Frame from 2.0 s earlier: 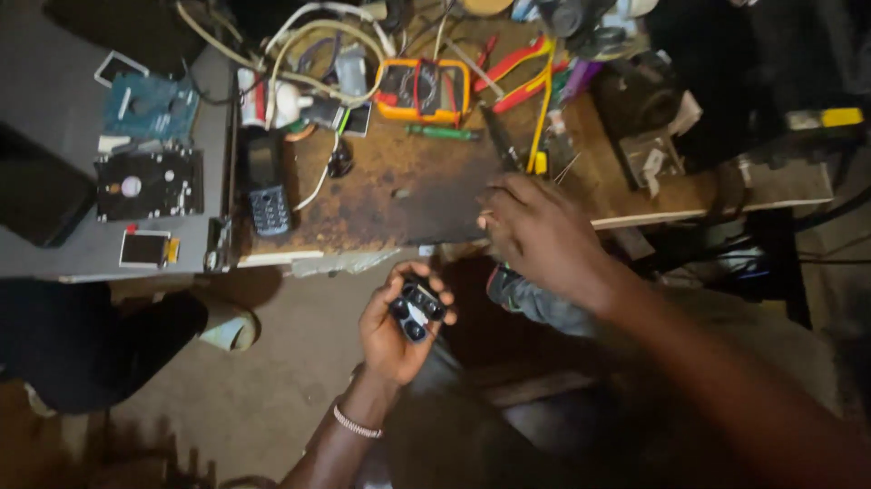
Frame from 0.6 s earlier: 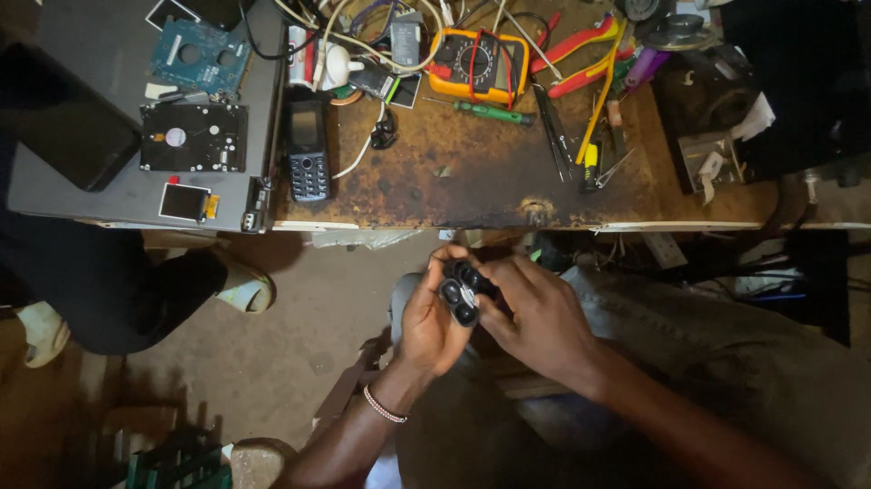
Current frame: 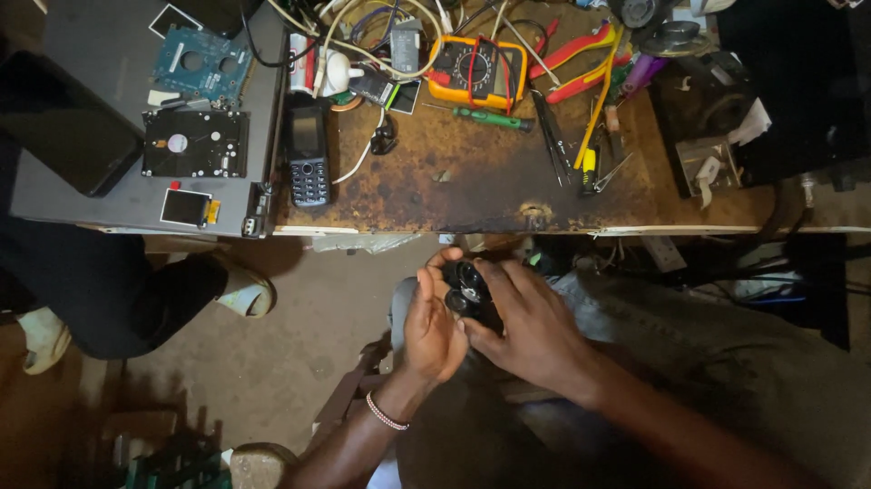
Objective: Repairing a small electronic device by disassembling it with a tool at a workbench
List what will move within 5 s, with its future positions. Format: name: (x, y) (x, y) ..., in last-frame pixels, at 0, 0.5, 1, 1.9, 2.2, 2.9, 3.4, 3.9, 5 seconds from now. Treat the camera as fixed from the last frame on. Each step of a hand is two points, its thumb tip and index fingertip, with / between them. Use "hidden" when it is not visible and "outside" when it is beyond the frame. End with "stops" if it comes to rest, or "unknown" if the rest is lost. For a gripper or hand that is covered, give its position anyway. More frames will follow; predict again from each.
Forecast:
black earbud case outer shell: (456, 291) (462, 284) (468, 287) (472, 278) (469, 279) (454, 275) (449, 279) (391, 232) (353, 188)
earbud case inner tray with circuit board: (464, 291) (469, 284) (477, 289) (490, 270) (495, 271) (501, 272) stops
black earbud case lid: (478, 289) hidden hidden (522, 272) (529, 265) (539, 255) stops
left hand: (416, 265)/(453, 243) (442, 274)/(459, 257) (450, 275)/(463, 259) (461, 278)/(469, 259) (449, 273)/(464, 256) (427, 261)/(456, 237) (427, 263)/(458, 238) (368, 227)/(393, 201) (367, 207)/(332, 170)
right hand: (458, 320)/(473, 259) (473, 315)/(473, 264) (476, 306)/(480, 266) (499, 280)/(501, 251) (502, 278)/(502, 262) (510, 276)/(508, 263) stops

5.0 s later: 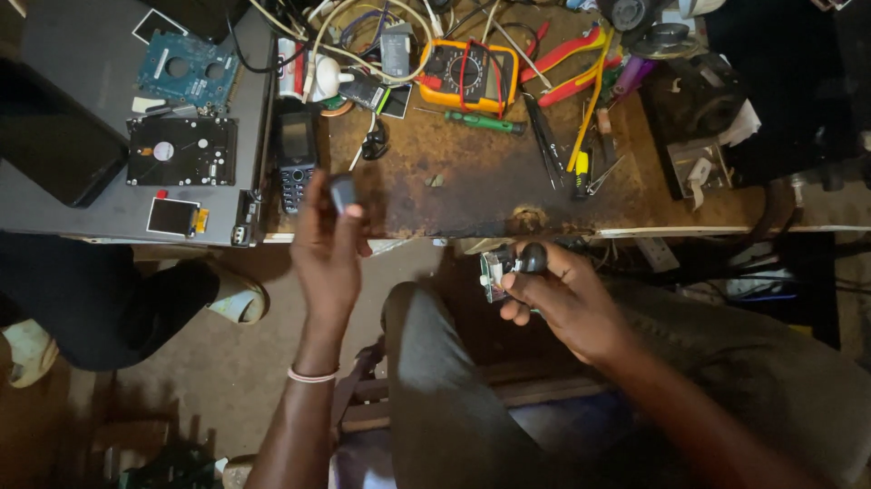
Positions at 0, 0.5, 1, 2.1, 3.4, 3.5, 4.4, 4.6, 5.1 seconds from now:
black earbud case outer shell: (343, 194) (353, 203) (377, 209) (363, 195) (360, 201) stops
black earbud case lid: (532, 258) (534, 255) (533, 256) (536, 252) (541, 255) (542, 254) (519, 273) (517, 276) (514, 280)
left hand: (358, 213)/(322, 176) (362, 213)/(339, 183) (374, 224)/(351, 188) (357, 210)/(352, 186) (411, 234)/(413, 228) (415, 239)/(418, 233) (464, 281)/(464, 271) (466, 283)/(465, 272) (471, 288)/(465, 276)

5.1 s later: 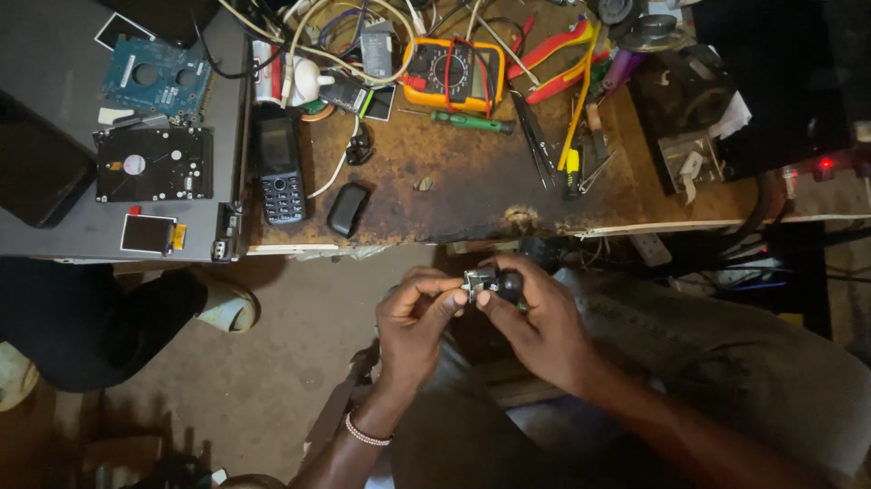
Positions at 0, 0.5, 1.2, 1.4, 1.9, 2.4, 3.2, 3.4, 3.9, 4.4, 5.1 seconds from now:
earbud case inner tray with circuit board: (479, 284) (478, 289) (481, 283) (482, 283) (481, 287) (481, 287) (482, 289) (485, 291) (484, 293) (486, 286) (519, 251)
black earbud case lid: (510, 284) (510, 288) (511, 286) (511, 284) (511, 290) (511, 290) (513, 285) (515, 286) (512, 289) (515, 284) (557, 248)
left hand: (466, 293)/(460, 281) (466, 300)/(456, 286) (469, 295)/(463, 284) (469, 296)/(460, 287) (471, 296)/(465, 289) (472, 298)/(466, 290) (469, 298)/(463, 294) (471, 302)/(465, 297) (474, 301)/(469, 301) (474, 297)/(468, 293) (425, 285)/(430, 240)
right hand: (486, 287)/(481, 264) (484, 292)/(478, 273) (488, 291)/(485, 269) (488, 290)/(485, 268) (488, 294)/(484, 269) (484, 292)/(483, 267) (480, 301)/(475, 283) (480, 301)/(477, 286) (480, 302)/(478, 289) (481, 298)/(476, 290) (518, 276)/(524, 244)

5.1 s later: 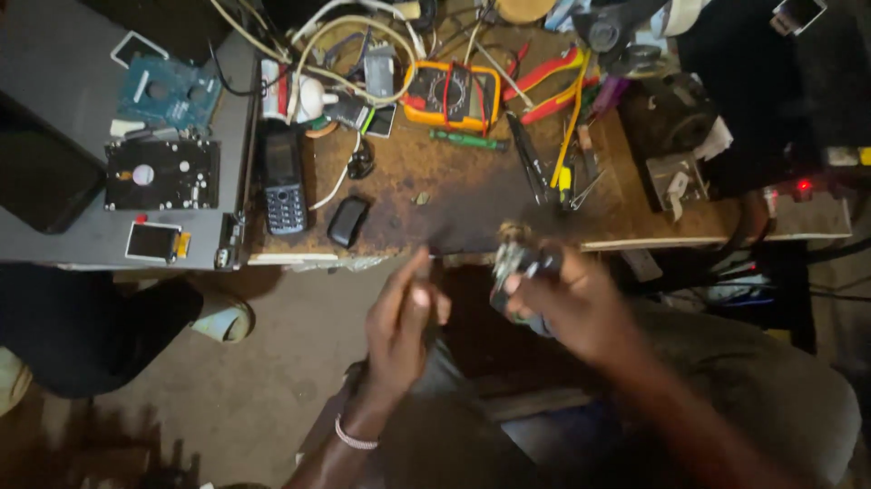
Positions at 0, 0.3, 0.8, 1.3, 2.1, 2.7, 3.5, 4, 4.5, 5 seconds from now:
earbud case inner tray with circuit board: (512, 262) (516, 261) (553, 236) (535, 248) (520, 262) (526, 259) (493, 285) (487, 297) (485, 303) (487, 306)
black earbud case lid: (548, 259) (550, 258) (589, 238) (572, 246) (551, 258) (559, 255) (523, 272) (512, 283) (512, 290) (513, 292)
left hand: (421, 293)/(426, 251) (457, 330)/(448, 273) (456, 311)/(415, 254) (460, 306)/(398, 255) (466, 329)/(471, 298) (481, 324)/(456, 286) (458, 316)/(422, 272) (470, 312)/(474, 300) (469, 314)/(472, 302) (464, 313)/(474, 313)
right hand: (511, 287)/(517, 256) (511, 280)/(514, 264) (544, 252)/(548, 251) (528, 260)/(533, 254) (515, 282)/(517, 265) (521, 276)/(527, 268) (493, 302)/(495, 294) (485, 312)/(485, 306) (483, 315)/(482, 314) (485, 317)/(484, 319)

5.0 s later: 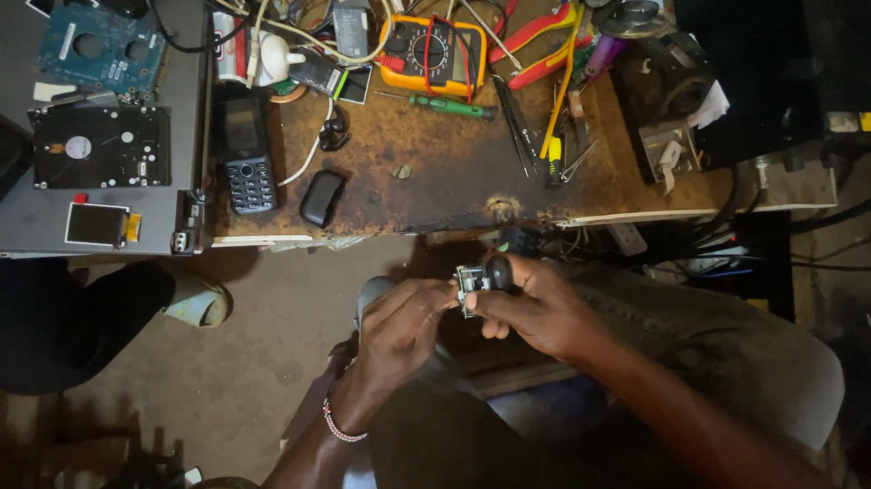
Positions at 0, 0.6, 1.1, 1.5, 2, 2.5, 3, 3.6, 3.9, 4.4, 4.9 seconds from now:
earbud case inner tray with circuit board: (472, 288) (471, 290) (471, 296) (471, 297) (452, 295) (447, 292) (427, 289) (418, 289) (418, 290) (457, 283) (462, 289)
left hand: (447, 297)/(459, 297) (446, 292)/(451, 284) (454, 306)/(450, 290) (457, 311)/(452, 295) (445, 302)/(452, 257) (436, 296)/(439, 253) (414, 282)/(437, 247) (409, 286)/(440, 250) (410, 285)/(440, 250) (447, 294)/(437, 255) (432, 276)/(451, 263)
right hand: (470, 300)/(469, 301) (471, 302)/(472, 297) (468, 314)/(461, 300) (471, 315)/(458, 298) (475, 297)/(456, 277) (499, 259)/(461, 270) (493, 281)/(464, 266) (484, 302)/(473, 278) (478, 304)/(470, 282) (456, 310)/(466, 261) (471, 296)/(468, 269)

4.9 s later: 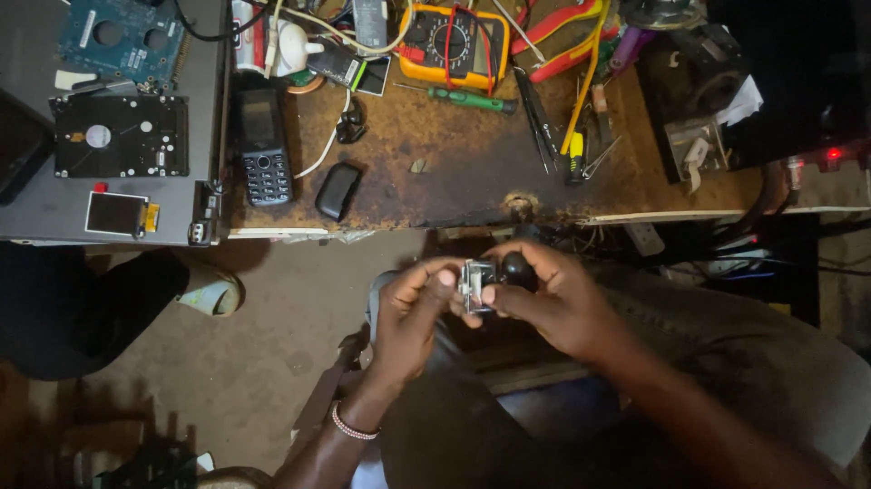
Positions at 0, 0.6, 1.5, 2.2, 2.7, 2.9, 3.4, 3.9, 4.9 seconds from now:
earbud case inner tray with circuit board: (478, 287) (476, 293) (478, 294) (476, 292) (441, 266) (428, 254) (397, 254) (404, 254) (445, 277)
black earbud case lid: (517, 270) (509, 270) (515, 269) (513, 270) (505, 241) (507, 229) (424, 194) (384, 162) (384, 162)
left hand: (447, 273)/(466, 259) (457, 280)/(465, 290) (453, 286)/(466, 283) (456, 292)/(467, 280) (430, 267)/(439, 257) (414, 260)/(419, 252) (384, 255)/(382, 262) (395, 257)/(388, 265) (446, 283)/(421, 286)
right hand: (486, 293)/(484, 265) (483, 296)/(474, 270) (488, 299)/(476, 265) (489, 296)/(481, 262) (491, 266)/(484, 236) (492, 255)/(491, 225) (424, 216)/(441, 179) (445, 205)/(438, 170) (497, 294)/(488, 261)

